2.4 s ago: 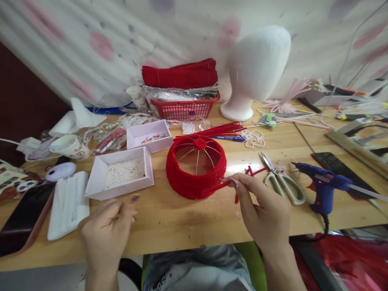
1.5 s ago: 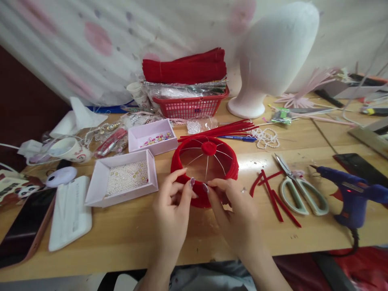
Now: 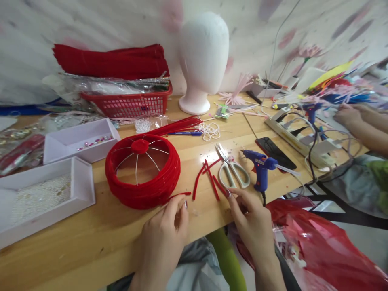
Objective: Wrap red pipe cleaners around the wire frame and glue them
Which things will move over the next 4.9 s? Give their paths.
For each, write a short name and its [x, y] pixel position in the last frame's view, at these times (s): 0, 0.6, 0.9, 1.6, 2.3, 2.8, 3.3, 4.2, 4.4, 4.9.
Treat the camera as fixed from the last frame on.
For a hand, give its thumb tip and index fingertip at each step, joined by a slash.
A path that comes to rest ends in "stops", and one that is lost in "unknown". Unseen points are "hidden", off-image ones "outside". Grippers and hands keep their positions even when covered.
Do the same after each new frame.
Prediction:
short red pipe cleaner piece: [219, 187] [233, 184] [191, 201] [138, 185] [148, 182] [176, 204] stops
longer red pipe cleaner piece: [212, 179] [212, 179] [212, 179] [212, 179] [212, 179] [212, 179] [212, 179] [191, 202] [148, 223] [67, 239]
left hand: [180, 204]/[185, 197] [195, 211]/[196, 202] [205, 203]/[200, 212] [113, 198]/[114, 190] [130, 194]/[133, 174] [156, 210]/[163, 204] [185, 214]/[187, 198] [6, 238]/[50, 249] [123, 231]/[135, 222] [51, 249]/[58, 247]
right hand: [229, 194]/[226, 193] [240, 198]/[237, 202] [209, 213]/[208, 216] [158, 187]/[159, 195] [159, 177]/[161, 181] [216, 177]/[221, 182] [210, 195]/[208, 198] [179, 205]/[182, 209] [170, 219]/[174, 220] [195, 203]/[204, 209]

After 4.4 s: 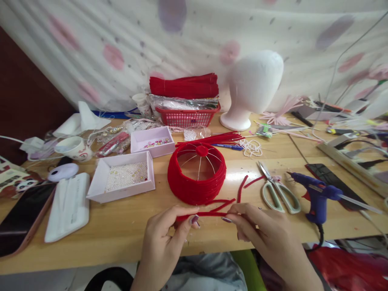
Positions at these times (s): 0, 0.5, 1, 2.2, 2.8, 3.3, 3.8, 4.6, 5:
longer red pipe cleaner piece: [207, 214] [159, 206] [234, 212] [244, 210] [240, 205] [203, 184] stops
left hand: [192, 213]/[197, 210] [152, 209]/[152, 210] [177, 183]/[176, 183] [143, 191]/[141, 187] [172, 207]/[173, 239] [177, 196]/[185, 182] [187, 198]/[202, 179] [191, 205]/[208, 180] [198, 207]/[210, 178]
right hand: [230, 215]/[227, 220] [252, 208]/[254, 219] [251, 220]/[241, 218] [249, 215]/[241, 210] [239, 202]/[233, 198] [209, 182]/[208, 188] [207, 182]/[204, 186] [224, 173]/[221, 169] [221, 171]/[219, 167]

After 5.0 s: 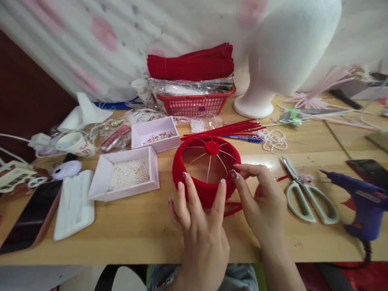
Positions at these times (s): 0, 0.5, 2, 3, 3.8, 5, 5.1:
longer red pipe cleaner piece: [213, 185] [212, 185] [210, 187] [271, 207] [283, 213] [208, 209] [203, 209]
scissors with pale green handles: [304, 188] [304, 188] [301, 188] [334, 278] [328, 258] [277, 199] [273, 196]
left hand: [206, 213]/[221, 183] [214, 214]/[218, 183] [216, 183]/[219, 180] [265, 210]/[274, 209] [284, 219]/[306, 226] [204, 214]/[219, 205] [199, 214]/[210, 207]
right hand: [235, 174]/[233, 168] [234, 176]/[232, 172] [305, 207]/[302, 199] outside/[280, 230] [308, 269]/[290, 232] [276, 205]/[277, 191] [273, 204]/[275, 190]

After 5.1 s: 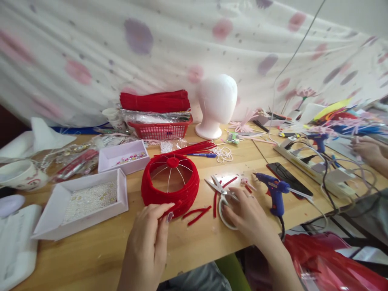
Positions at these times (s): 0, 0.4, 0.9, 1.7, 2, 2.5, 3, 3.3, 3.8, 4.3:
longer red pipe cleaner piece: [167, 211] [184, 217] [169, 192] [168, 195] [169, 195] [172, 193] [168, 194] [169, 193] [168, 191] [169, 188]
left hand: [163, 216]/[172, 208] [172, 218]/[187, 212] [158, 202]/[164, 187] [158, 202]/[165, 185] [158, 202]/[165, 186] [160, 208]/[168, 187] [165, 215]/[168, 190] [169, 213]/[170, 190] stops
right hand: [227, 203]/[227, 192] [194, 220]/[189, 213] [188, 198]/[182, 199] [185, 201]/[180, 200] [186, 201]/[181, 200] [188, 188]/[183, 188] [187, 204]/[179, 188] [185, 207]/[179, 185] [181, 210]/[176, 188] [182, 209]/[173, 190]

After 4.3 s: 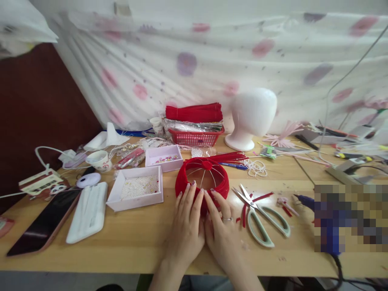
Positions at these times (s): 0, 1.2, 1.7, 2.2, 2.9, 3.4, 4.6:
longer red pipe cleaner piece: [201, 189] [209, 198] [174, 223] [185, 223] [191, 226] stops
blue hot glue gun: [326, 214] [326, 214] [299, 216] [254, 219] [248, 215] [249, 215] [256, 233]
left hand: [198, 211]/[202, 191] [210, 201]/[216, 201] [175, 222]/[182, 222] [181, 227]/[189, 228] [183, 233]/[191, 229] stops
right hand: [211, 212]/[205, 191] [313, 225]/[322, 234] unknown

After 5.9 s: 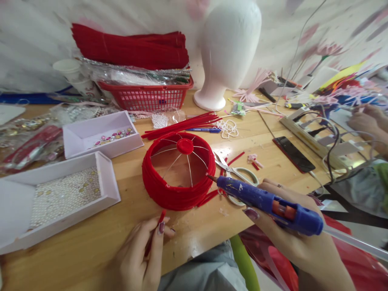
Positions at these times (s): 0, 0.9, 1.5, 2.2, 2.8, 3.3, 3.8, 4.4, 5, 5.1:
longer red pipe cleaner piece: [156, 230] [156, 232] [157, 231] [157, 231] [186, 237] [212, 242] [208, 238] [212, 240] [203, 240] [205, 236]
blue hot glue gun: [271, 205] [258, 218] [258, 218] [257, 223] [290, 159] [286, 163] stops
right hand: [239, 204]/[257, 216] [229, 220]/[246, 227] [228, 219]/[251, 226] [226, 222]/[252, 230] [276, 150]/[273, 159] [221, 267]/[227, 245] [222, 229]/[220, 236] [231, 220]/[222, 232] [234, 232]/[213, 229] [220, 244]/[212, 237]

